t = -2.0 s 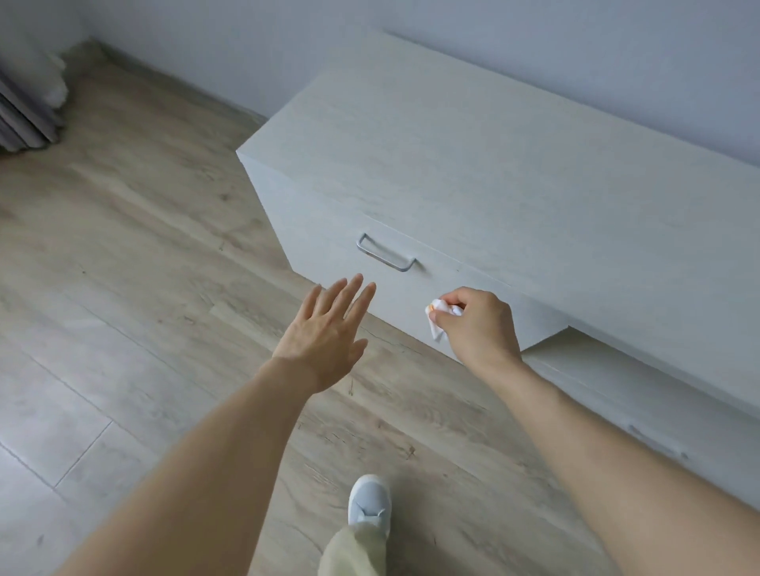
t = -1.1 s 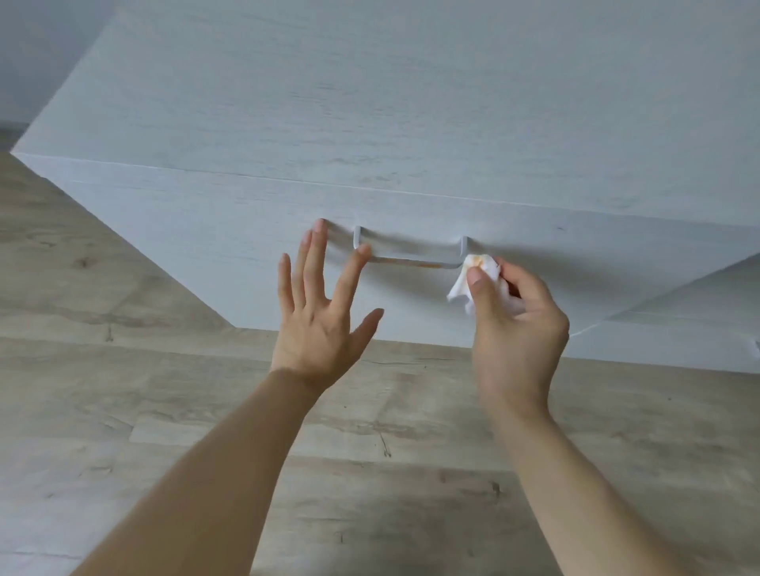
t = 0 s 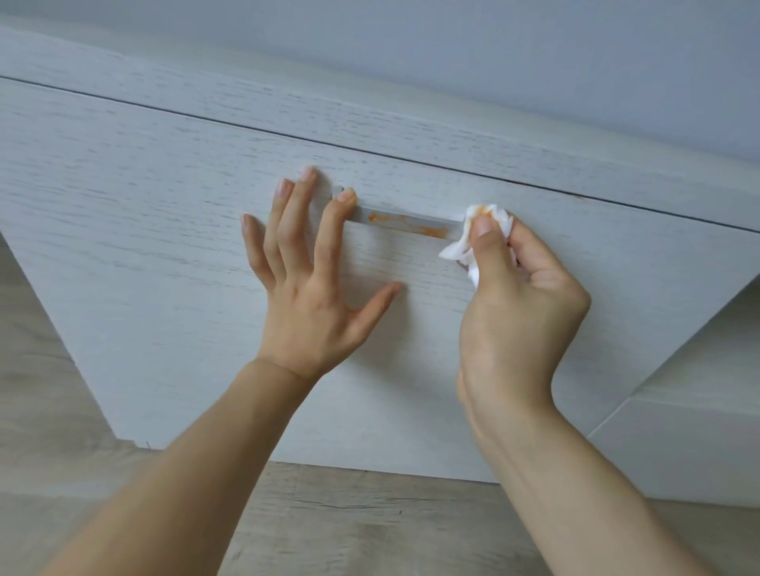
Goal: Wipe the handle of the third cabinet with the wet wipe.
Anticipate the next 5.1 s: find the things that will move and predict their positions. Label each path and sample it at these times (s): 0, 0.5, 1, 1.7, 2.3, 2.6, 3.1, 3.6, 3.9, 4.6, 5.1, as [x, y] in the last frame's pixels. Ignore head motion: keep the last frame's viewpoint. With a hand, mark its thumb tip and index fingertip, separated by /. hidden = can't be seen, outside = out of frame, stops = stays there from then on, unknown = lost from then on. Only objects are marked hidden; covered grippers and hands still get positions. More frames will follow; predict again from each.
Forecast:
crumpled white wet wipe: [477, 238] [471, 240] [469, 233] [485, 234] [445, 235] [438, 229] [432, 232] [401, 222] [376, 218] [356, 213] [355, 212]
left hand: [398, 269]/[339, 188] [396, 268]/[332, 180] [396, 270]/[335, 183] [400, 268]/[338, 183] [399, 267]/[336, 181] [397, 268]/[337, 183] [386, 268]/[317, 181] [386, 266]/[321, 179] [384, 261]/[318, 175] [376, 258]/[301, 174] [374, 259]/[298, 174]
right hand: [482, 211]/[462, 220] [450, 231]/[464, 210] [453, 215]/[454, 208] [486, 221]/[484, 211] [438, 221]/[450, 197] [435, 214]/[443, 197] [420, 220]/[431, 199] [389, 210]/[401, 186] [362, 207]/[364, 186] [341, 202]/[352, 187] [335, 191]/[349, 187]

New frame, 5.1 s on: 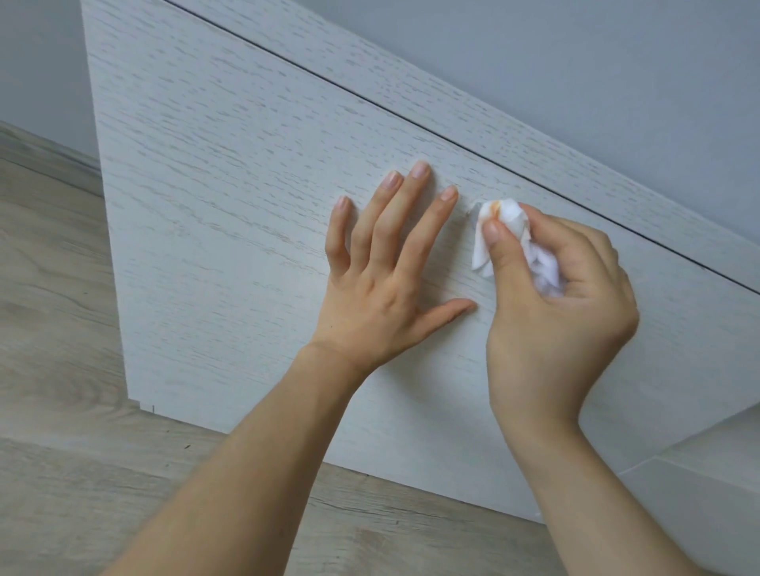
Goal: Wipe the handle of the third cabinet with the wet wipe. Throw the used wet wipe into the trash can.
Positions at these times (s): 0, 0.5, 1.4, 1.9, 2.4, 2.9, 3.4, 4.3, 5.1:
crumpled white wet wipe: [511, 238] [498, 221] [524, 250] [541, 255] [622, 321] [588, 300] [593, 284] [669, 68] hidden
left hand: [477, 280]/[436, 181] [473, 269]/[427, 177] [475, 279]/[435, 184] [493, 280]/[448, 171] [491, 286]/[448, 172] [491, 287]/[445, 173] [493, 288]/[443, 173] [476, 160]/[490, 19] unknown
right hand: [498, 213]/[509, 211] [467, 180]/[482, 208] [507, 220]/[525, 228] [518, 228]/[528, 227] [637, 279]/[628, 277] [618, 265]/[597, 259] [602, 256]/[590, 250] [664, 22]/[633, 49] unknown

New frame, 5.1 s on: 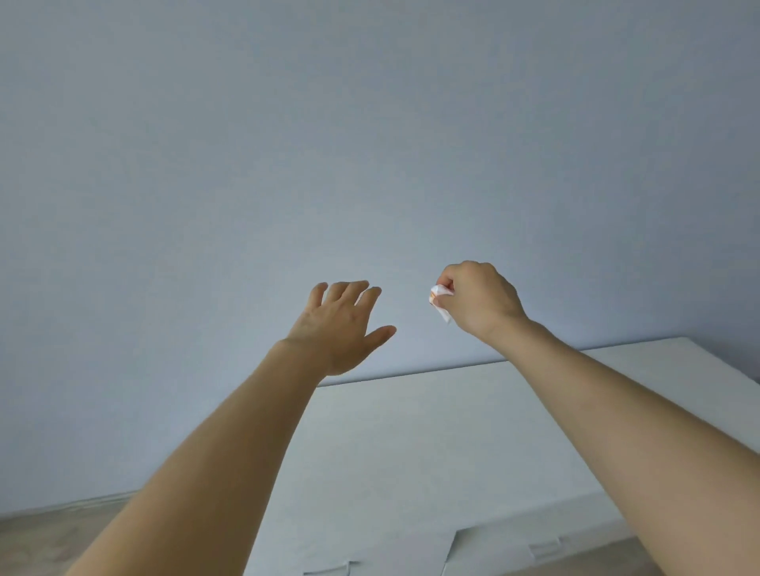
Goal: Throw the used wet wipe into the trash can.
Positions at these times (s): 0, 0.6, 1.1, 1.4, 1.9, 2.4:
crumpled white wet wipe: [441, 299] outside outside outside outside outside
left hand: [391, 321]/[379, 281] outside/[757, 269] outside outside outside outside
right hand: [443, 292]/[442, 297] outside outside outside outside outside

